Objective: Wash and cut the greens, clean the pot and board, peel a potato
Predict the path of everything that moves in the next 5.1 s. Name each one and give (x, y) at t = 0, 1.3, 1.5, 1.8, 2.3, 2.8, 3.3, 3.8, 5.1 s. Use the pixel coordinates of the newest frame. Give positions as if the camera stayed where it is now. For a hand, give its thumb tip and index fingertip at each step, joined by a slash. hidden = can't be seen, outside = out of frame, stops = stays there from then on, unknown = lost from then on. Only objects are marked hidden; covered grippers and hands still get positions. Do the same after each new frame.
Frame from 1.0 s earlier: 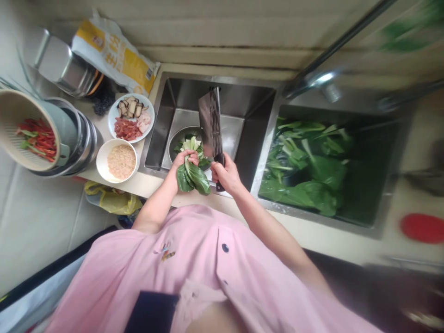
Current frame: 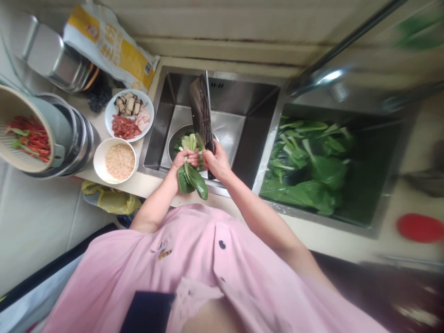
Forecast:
cleaver with black handle: (203, 116) (211, 116) (211, 112) (209, 126) (195, 149) (197, 143) (200, 143) (211, 146) (204, 144)
bunch of bok choy: (191, 163) (190, 165) (190, 163) (186, 153) (191, 150) (190, 151) (191, 153) (190, 152) (193, 155)
left hand: (196, 153)/(189, 154) (196, 156)/(193, 154) (195, 157)/(190, 155) (188, 151)/(187, 148) (190, 149)/(188, 146) (185, 150)/(186, 146) (189, 151)/(190, 146) (188, 145)/(189, 140) (186, 148)/(186, 146)
right hand: (199, 149)/(204, 143) (204, 151)/(215, 150) (206, 146)/(215, 144) (214, 160)/(214, 151) (211, 174)/(207, 161) (210, 168)/(205, 161) (204, 161)/(205, 156) (216, 169)/(217, 163) (214, 166)/(210, 159)

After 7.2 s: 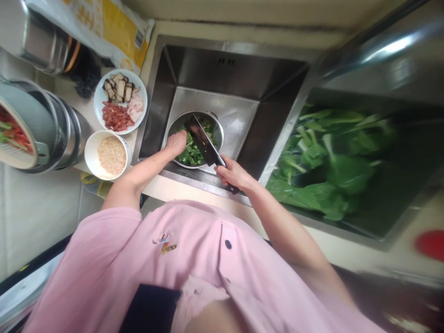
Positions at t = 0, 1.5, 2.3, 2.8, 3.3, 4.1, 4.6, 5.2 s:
bunch of bok choy: (190, 145) (194, 140) (195, 136) (191, 140) stops
bunch of bok choy: hidden hidden hidden hidden hidden hidden (280, 171) (314, 175)
left hand: (179, 140)/(184, 137) (189, 151)/(199, 136) (194, 161)/(201, 159) (258, 161)/(264, 158) (284, 181)/(284, 176) (281, 171)/(281, 158) (275, 178)/(281, 174) (328, 176)/(325, 174)

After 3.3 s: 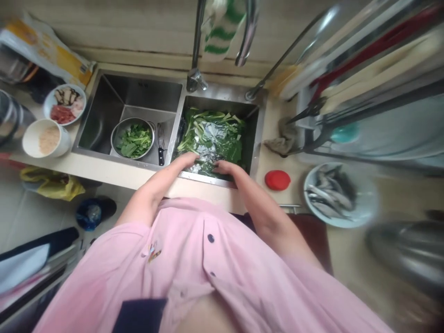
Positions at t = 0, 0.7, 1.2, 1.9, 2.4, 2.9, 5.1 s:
bunch of bok choy: hidden hidden (193, 155) (198, 146) (205, 146) (199, 155) (187, 143)
left hand: (198, 163)/(199, 160) (195, 156)/(195, 148) (192, 161)/(194, 157) (204, 145)/(203, 145) (203, 148)/(204, 140) (203, 155)/(201, 150) (198, 136)/(189, 140)
right hand: (213, 168)/(212, 166) (208, 164)/(204, 161) (207, 159)/(207, 156) (203, 136)/(201, 141) (203, 142)/(204, 145) (204, 158)/(206, 158) (192, 161)/(189, 161)

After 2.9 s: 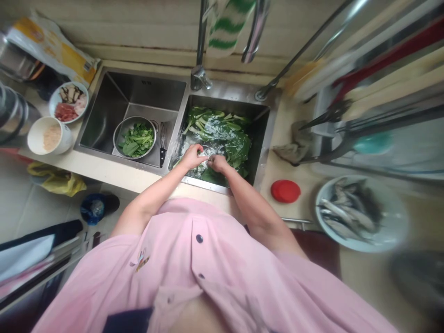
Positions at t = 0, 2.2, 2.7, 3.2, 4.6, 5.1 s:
bunch of bok choy: (201, 157) (187, 145) (205, 147) (203, 156) (203, 157) (194, 152)
left hand: (204, 158)/(203, 152) (199, 138)/(190, 142) (208, 147)/(204, 138) (206, 157)/(206, 151) (202, 159)/(201, 152) (195, 155)/(196, 151)
right hand: (206, 160)/(208, 160) (193, 163)/(190, 163) (216, 156)/(216, 152) (206, 160)/(209, 144) (199, 156)/(204, 158) (208, 153)/(208, 157)

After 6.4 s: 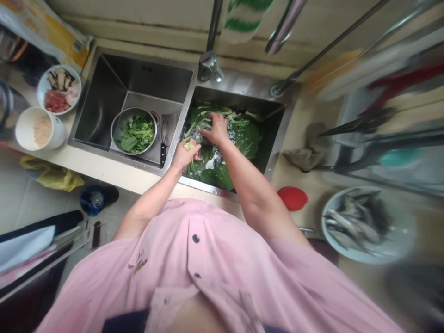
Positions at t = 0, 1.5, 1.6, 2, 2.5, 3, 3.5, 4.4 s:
left hand: (203, 144)/(196, 146) (194, 139)/(187, 141) (196, 140)/(188, 142) (201, 141)/(193, 140) (208, 150)/(195, 144) (199, 143)/(193, 144) (202, 147)/(192, 142) (202, 150)/(194, 142)
right hand: (196, 133)/(203, 120) (208, 162)/(206, 165) (208, 163)/(208, 167) (214, 139)/(214, 144) (201, 146)/(200, 134) (205, 133)/(214, 119) (213, 144)/(211, 143) (217, 137)/(218, 135)

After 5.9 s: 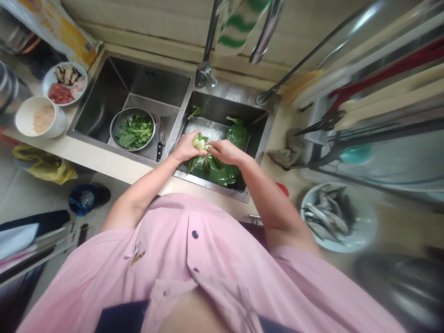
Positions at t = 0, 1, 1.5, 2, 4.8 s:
bunch of bok choy: (200, 147) (196, 149) (190, 141) (201, 132) (184, 127)
left hand: (204, 154)/(200, 140) (198, 151)/(197, 143) (200, 145)/(195, 135) unknown
right hand: (209, 149)/(209, 155) (206, 152)/(207, 152) (207, 141)/(208, 144) (208, 122)/(205, 114) (184, 165)/(183, 162)

